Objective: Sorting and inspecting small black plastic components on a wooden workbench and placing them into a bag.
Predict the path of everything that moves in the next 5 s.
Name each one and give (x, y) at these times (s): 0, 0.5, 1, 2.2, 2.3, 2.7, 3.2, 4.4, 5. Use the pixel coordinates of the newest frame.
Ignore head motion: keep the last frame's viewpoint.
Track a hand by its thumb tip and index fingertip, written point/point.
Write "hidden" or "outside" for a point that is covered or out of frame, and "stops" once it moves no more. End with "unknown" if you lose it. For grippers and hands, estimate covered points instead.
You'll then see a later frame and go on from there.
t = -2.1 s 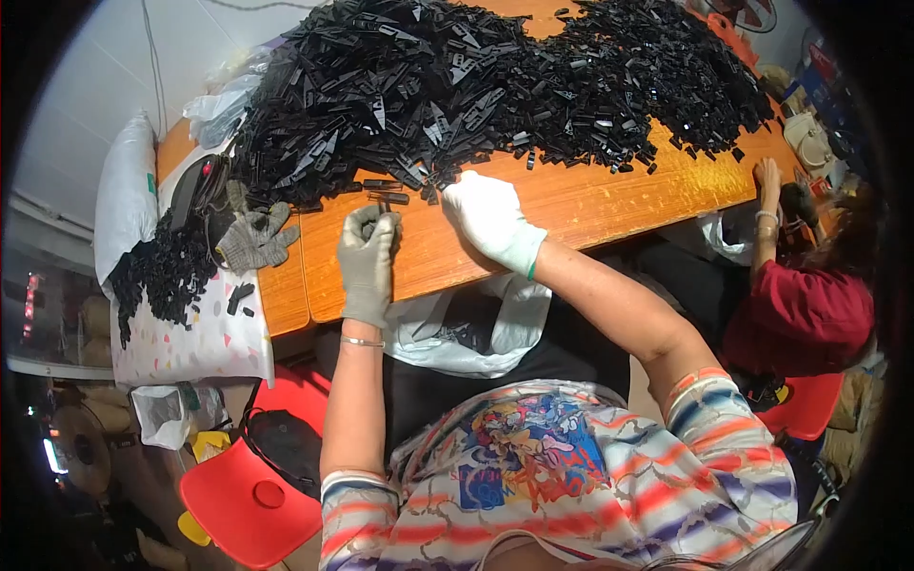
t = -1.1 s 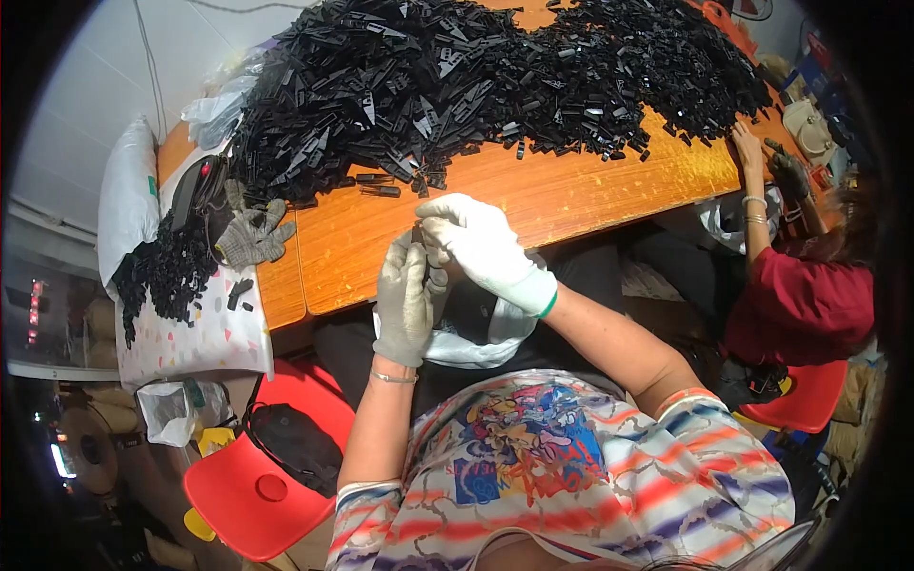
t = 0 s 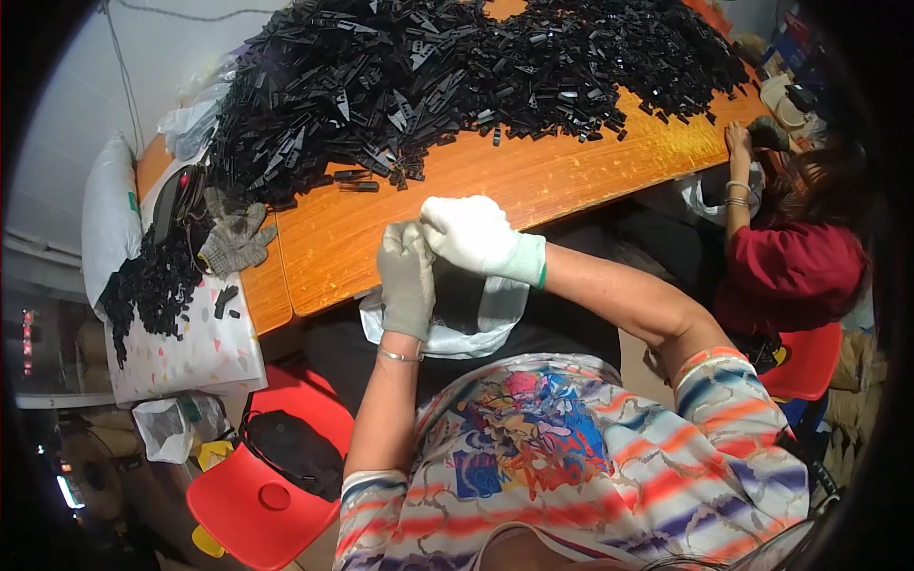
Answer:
long black plastic piece: (360, 186) (360, 186) (360, 186) (377, 227) (377, 225) (379, 228) (385, 234) hidden (416, 263)
left hand: (412, 222)/(422, 227) (423, 258)/(436, 271) (381, 244)/(374, 223) (390, 231)/(375, 212) (390, 230)/(378, 214) (376, 236)/(386, 224) (388, 243)/(394, 232) (395, 220)/(413, 232) (413, 265)/(428, 269)
right hand: (427, 232)/(434, 224) (421, 243)/(424, 249) (416, 175)/(417, 168) (404, 218)/(401, 214) (404, 219)/(399, 214) (402, 208)/(396, 204) (395, 229)/(393, 216) (411, 230)/(417, 223) (410, 245)/(420, 249)

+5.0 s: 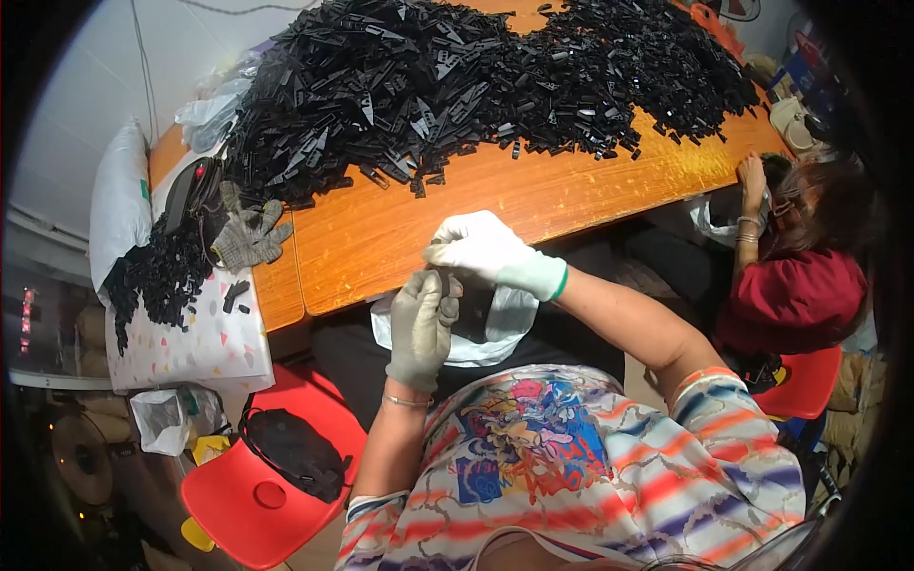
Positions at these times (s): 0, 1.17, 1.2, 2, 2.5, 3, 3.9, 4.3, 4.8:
long black plastic piece: (374, 176) (378, 207) (379, 210) (413, 220) hidden hidden hidden hidden hidden
left hand: (429, 271)/(444, 276) (375, 210)/(375, 200) (375, 213)/(379, 203) (411, 234)/(418, 222) (410, 238)/(423, 241) (420, 219)/(438, 227) (424, 297)/(421, 274) (387, 181)/(388, 169) (377, 215)/(366, 214)
right hand: (428, 251)/(437, 256) (440, 198)/(447, 193) (440, 199)/(448, 194) (418, 222)/(417, 213) (427, 241)/(432, 233) (432, 221)/(438, 215) (436, 208)/(444, 207) (413, 184)/(427, 181) (435, 204)/(436, 203)

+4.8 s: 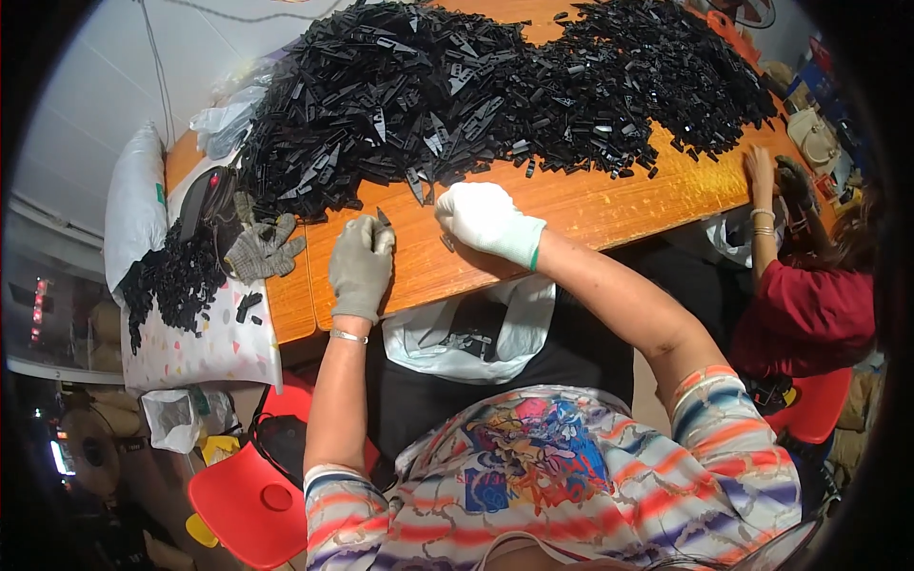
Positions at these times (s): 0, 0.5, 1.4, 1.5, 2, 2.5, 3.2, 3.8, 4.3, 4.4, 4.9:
long black plastic piece: (383, 218) (374, 216) (409, 241) (408, 241) (416, 254) hidden hidden hidden hidden hidden hidden
pointed black plastic piece: hidden hidden hidden hidden hidden hidden (358, 242) (358, 242) (368, 248) (369, 245) (379, 246)
left hand: (388, 232)/(377, 230) (378, 228)/(370, 215) (406, 252)/(421, 242) (405, 253)/(420, 243) (414, 257)/(428, 261) (411, 235)/(431, 248) (408, 264)/(419, 251) (424, 320)/(429, 302) (359, 252)/(359, 227) (359, 246)/(362, 236) (384, 257)/(387, 245)
right hand: (446, 222)/(447, 221) (460, 213)/(459, 213) (418, 226)/(417, 219) (415, 229)/(414, 222) (425, 257)/(427, 243) (429, 233)/(437, 225) (416, 240)/(425, 256) (427, 291)/(441, 296) (438, 259)/(443, 257) (440, 257)/(438, 253) (401, 248)/(398, 239)

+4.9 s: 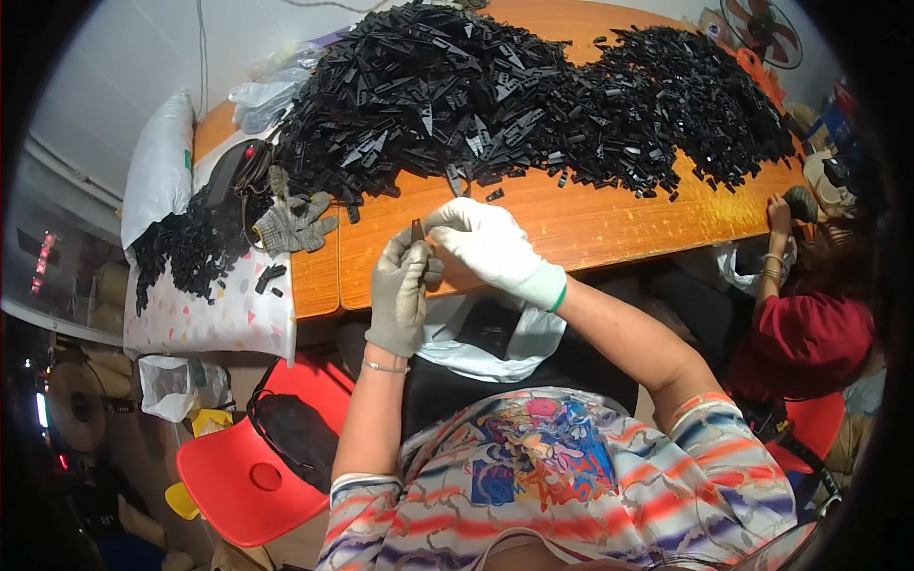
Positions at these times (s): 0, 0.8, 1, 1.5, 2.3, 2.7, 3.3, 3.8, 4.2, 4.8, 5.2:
pointed black plastic piece: (417, 231) (434, 249) (440, 250) (457, 253) hidden hidden hidden hidden hidden hidden hidden
long black plastic piece: hidden hidden hidden hidden hidden hidden (449, 218) (456, 224) (454, 226) (453, 241) (454, 247)
left hand: (419, 243)/(421, 233) (436, 257)/(441, 250) (437, 252)/(448, 260) (454, 257)/(461, 267) (451, 289)/(455, 270) (436, 185)/(453, 173) (458, 228)/(443, 214) (458, 232)/(470, 221) (441, 232)/(455, 222) (450, 246)/(459, 240) (445, 246)/(454, 252)
right hand: (438, 236)/(435, 228) (445, 253)/(446, 243) (448, 262)/(454, 254) (465, 242)/(459, 236) (496, 202)/(501, 202) (500, 206)/(499, 201) (478, 226)/(488, 220) (473, 222)/(472, 216) (467, 218)/(465, 208) (463, 240)/(461, 225) (453, 248)/(460, 238)

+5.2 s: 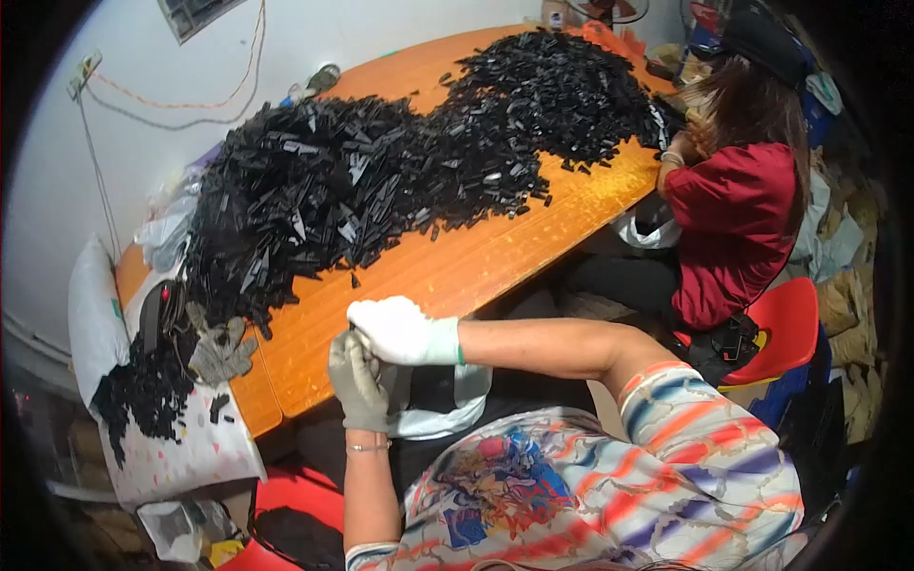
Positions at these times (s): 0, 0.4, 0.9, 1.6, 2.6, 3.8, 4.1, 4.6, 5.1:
long black plastic piece: hidden hidden hidden hidden hidden (390, 304) (391, 301) (389, 314) (373, 318)
left hand: (349, 337)/(360, 338) (339, 331)/(351, 339) (340, 308)/(354, 310) (334, 349)/(335, 342) (302, 291)/(283, 275) (374, 317)/(365, 299) (398, 300)/(383, 301) (383, 322)/(374, 321) (377, 324)/(374, 320)
right hand: (356, 335)/(360, 324) (353, 338)/(357, 326) (353, 301)/(354, 292) (378, 344)/(387, 350) (417, 389)/(418, 387) (404, 258)/(399, 256) (408, 264)/(409, 264) (415, 265)/(414, 263) (407, 292)/(401, 287)

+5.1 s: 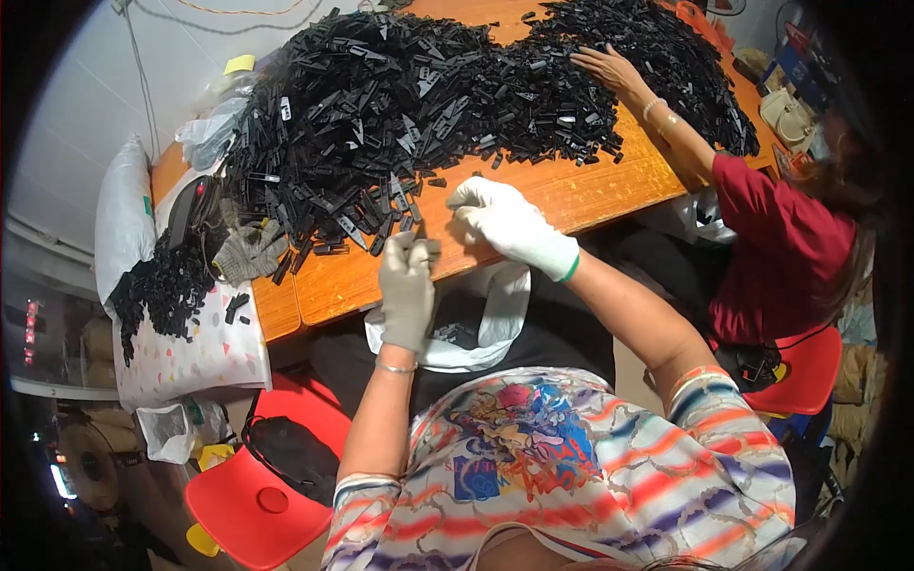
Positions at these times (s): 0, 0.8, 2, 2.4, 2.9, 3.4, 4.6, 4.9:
long black plastic piece: (420, 233) (413, 241) (424, 216) (439, 261) hidden hidden hidden hidden
pointed black plastic piece: hidden hidden hidden (405, 233) (405, 233) (408, 222) (379, 251) (392, 245)
left hand: (423, 240)/(420, 235) (410, 251)/(419, 241) (419, 222)/(433, 226) (427, 258)/(438, 270) (434, 321)/(434, 301) (408, 233)/(397, 226) (387, 250)/(390, 241) (390, 251)/(399, 239)
right hand: (462, 213)/(456, 207) (428, 230)/(422, 225) (436, 219)/(438, 214) (432, 242)/(433, 251) (477, 179)/(487, 181) (473, 183)/(481, 177) (429, 244)/(422, 237) (412, 231)/(410, 218)

